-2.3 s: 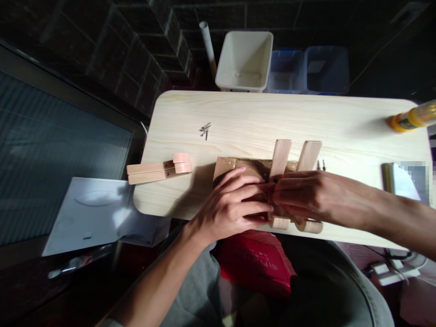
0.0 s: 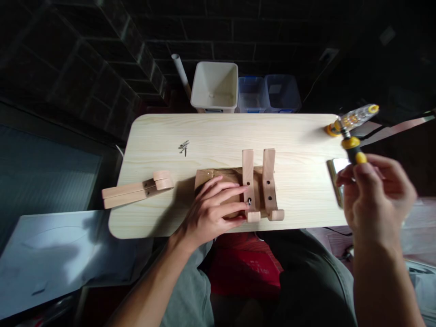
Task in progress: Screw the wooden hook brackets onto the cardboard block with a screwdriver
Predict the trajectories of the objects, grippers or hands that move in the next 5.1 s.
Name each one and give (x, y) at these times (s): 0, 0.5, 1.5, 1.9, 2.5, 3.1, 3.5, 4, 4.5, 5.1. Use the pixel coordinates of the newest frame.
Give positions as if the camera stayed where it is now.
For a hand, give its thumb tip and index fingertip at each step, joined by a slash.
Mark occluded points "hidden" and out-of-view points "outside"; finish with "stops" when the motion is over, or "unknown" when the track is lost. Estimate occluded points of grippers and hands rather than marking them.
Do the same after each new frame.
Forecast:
yellow and black screwdriver: (275, 170) (273, 173) (267, 174) (268, 172) (272, 171) (279, 196) (272, 199) (276, 197) (274, 204) (261, 209)
left hand: (243, 214)/(249, 209) (242, 214)/(248, 209) (236, 203)/(245, 199) (250, 205)/(253, 199) (250, 202)/(252, 198) (250, 202)/(251, 200) (249, 201)/(251, 201) (250, 201)/(251, 200) (249, 201)/(252, 200) (246, 200)/(249, 199)

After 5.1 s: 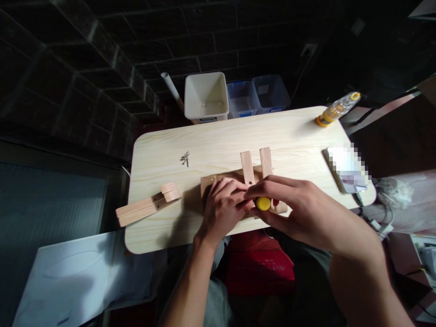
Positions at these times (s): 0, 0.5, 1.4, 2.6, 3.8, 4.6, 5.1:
right hand: (261, 214)/(249, 208) (260, 221)/(242, 211) (263, 215)/(246, 204) (267, 217)/(250, 203) (270, 217)/(246, 200) (270, 211)/(260, 201) (267, 210)/(259, 200)

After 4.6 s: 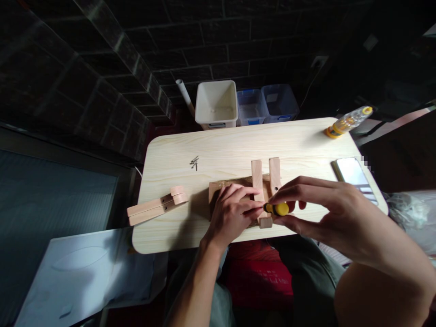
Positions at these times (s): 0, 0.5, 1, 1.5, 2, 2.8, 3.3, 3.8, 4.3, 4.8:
right hand: (282, 224)/(272, 212) (279, 222)/(271, 211) (283, 227)/(258, 220) (291, 220)/(269, 219) (289, 220)/(262, 210) (291, 219)/(267, 209) (290, 220)/(269, 209) (289, 218)/(271, 210) (289, 218)/(273, 210) (285, 221)/(276, 213)

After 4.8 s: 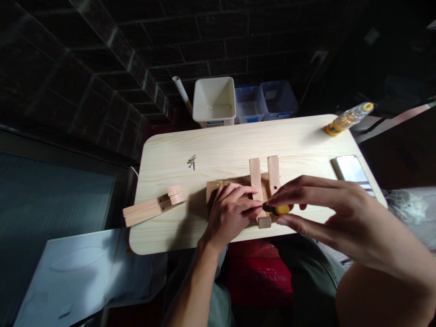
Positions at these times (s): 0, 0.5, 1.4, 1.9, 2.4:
right hand: (283, 223)/(273, 215) (278, 227)/(258, 216) (284, 228)/(259, 212) (281, 230)/(260, 218) (280, 229)/(266, 218)

